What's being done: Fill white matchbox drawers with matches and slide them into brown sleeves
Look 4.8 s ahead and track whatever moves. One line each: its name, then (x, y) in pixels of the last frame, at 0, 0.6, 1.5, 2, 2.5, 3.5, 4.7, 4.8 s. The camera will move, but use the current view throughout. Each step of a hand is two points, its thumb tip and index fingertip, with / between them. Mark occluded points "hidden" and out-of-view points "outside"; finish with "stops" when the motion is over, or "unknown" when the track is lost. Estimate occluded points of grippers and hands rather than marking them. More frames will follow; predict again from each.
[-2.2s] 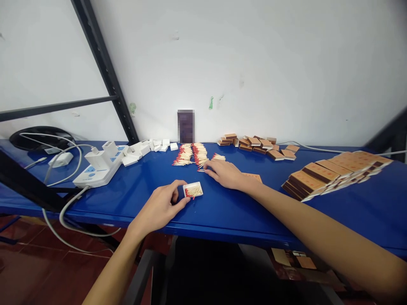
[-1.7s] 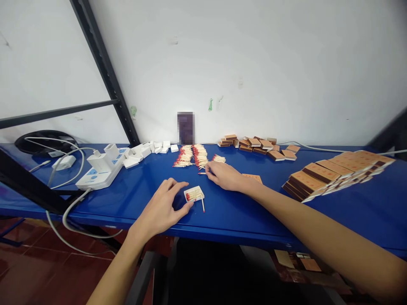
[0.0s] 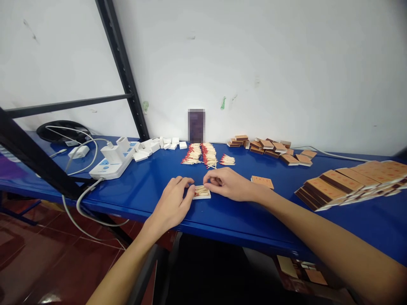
left hand: (194, 186)/(197, 184) (199, 198)/(203, 188) (200, 199)/(200, 179) (200, 199)/(200, 180) (200, 197)/(200, 179) stops
right hand: (206, 185)/(207, 188) (214, 170)/(214, 173) (204, 183)/(205, 186) (218, 174)/(220, 178) (215, 169)/(215, 171) (208, 168)/(208, 170) stops

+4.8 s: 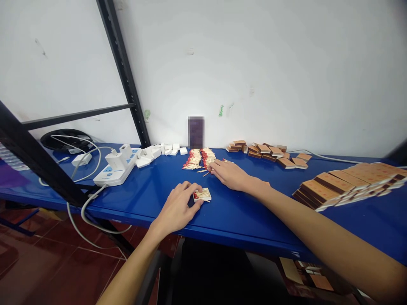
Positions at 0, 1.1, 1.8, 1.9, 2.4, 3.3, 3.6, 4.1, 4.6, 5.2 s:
red-tipped match: hidden hidden hidden hidden hidden (218, 177) (214, 177) (210, 183) (205, 189) hidden
left hand: (201, 199)/(203, 195) (201, 200)/(203, 192) (201, 201)/(202, 184) (201, 200)/(203, 186) (201, 200)/(203, 186) (203, 199)/(204, 193) (201, 195)/(202, 185) (202, 201)/(203, 187) (203, 202)/(204, 191) (203, 201)/(203, 197)
right hand: (212, 171)/(211, 173) (222, 172)/(219, 174) (208, 178)/(208, 181) (209, 175)/(207, 176) (208, 173)/(202, 172) (220, 175)/(222, 175) (217, 176)/(219, 180) (208, 186)/(206, 188) (203, 184)/(203, 190) (205, 194)/(205, 192)

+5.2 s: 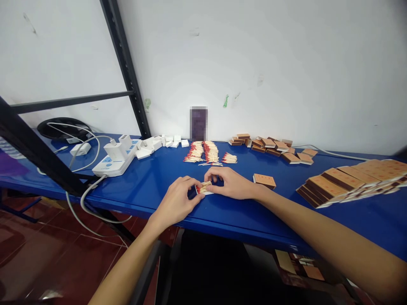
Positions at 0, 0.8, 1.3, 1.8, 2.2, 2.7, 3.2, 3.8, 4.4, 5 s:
red-tipped match: hidden hidden hidden (204, 171) (204, 171) (204, 171) (204, 172) (209, 170) (202, 184) hidden
left hand: (204, 194)/(204, 190) (203, 194)/(202, 191) (203, 194)/(204, 185) (202, 194)/(204, 183) stops
right hand: (206, 187)/(206, 185) (212, 173)/(213, 174) (219, 166)/(220, 170) (217, 171)/(218, 175) (214, 175)/(213, 175) (213, 168)/(214, 172) (214, 171)/(201, 170) (213, 172)/(214, 174) (207, 188)/(208, 191) (211, 164)/(214, 165)

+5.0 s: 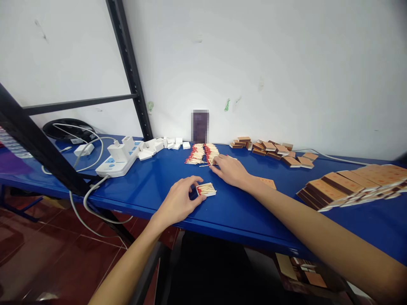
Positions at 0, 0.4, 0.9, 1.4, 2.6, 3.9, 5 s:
right hand: (212, 166)/(215, 167) (212, 170)/(211, 171) (210, 173)/(210, 173) (215, 173)/(211, 173) (209, 181)/(207, 183) (211, 190)/(205, 183) (212, 191)/(207, 187)

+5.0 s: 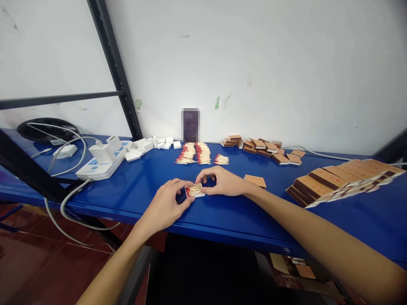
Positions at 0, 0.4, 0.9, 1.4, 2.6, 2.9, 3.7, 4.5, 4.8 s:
brown matchbox sleeve: (255, 181) (255, 181) (255, 181) (246, 181) (213, 191) (211, 193) (199, 195) (199, 194) (202, 195)
left hand: (194, 195)/(196, 186) (192, 192)/(197, 185) (193, 194)/(198, 186) (193, 197)/(204, 193) (193, 201)/(206, 197) (193, 201)/(206, 197) (193, 200)/(200, 181) (194, 202)/(202, 185) (195, 200)/(200, 190)
right hand: (201, 191)/(196, 187) (199, 183)/(196, 185) (202, 180)/(198, 180) (247, 191)/(236, 179) (215, 197)/(208, 185) (215, 200)/(208, 188) (198, 202)/(193, 192) (198, 200)/(196, 193) (204, 205)/(194, 194)

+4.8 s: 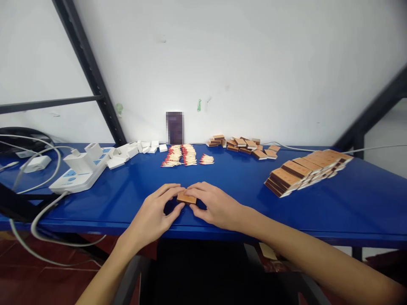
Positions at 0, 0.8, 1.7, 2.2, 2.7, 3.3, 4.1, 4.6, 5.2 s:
brown matchbox sleeve: (187, 197) (294, 169) hidden hidden hidden hidden hidden hidden hidden
white matchbox drawer: hidden hidden hidden (137, 166) (178, 197) (182, 196) (182, 195) (179, 194) (181, 199)
brown matchbox sleeve: hidden hidden hidden (240, 141) (242, 155) (226, 166) stops
red-tipped match: hidden hidden hidden hidden hidden (189, 173) (181, 200) (179, 198) (181, 203)
left hand: (182, 203)/(186, 192) (187, 205)/(190, 196) (139, 166)/(139, 159) (140, 167)/(144, 162) (183, 198)/(189, 190) (182, 202)/(184, 184) (183, 203)/(184, 191) (180, 200)/(179, 188) (181, 207)/(184, 190)
right hand: (191, 206)/(181, 197) (287, 179)/(283, 170) (244, 148)/(244, 142) (243, 146)/(242, 141) (218, 165)/(215, 161) (194, 172)/(194, 175) (179, 164)/(183, 166) (185, 172)/(187, 174) (192, 197)/(195, 197)

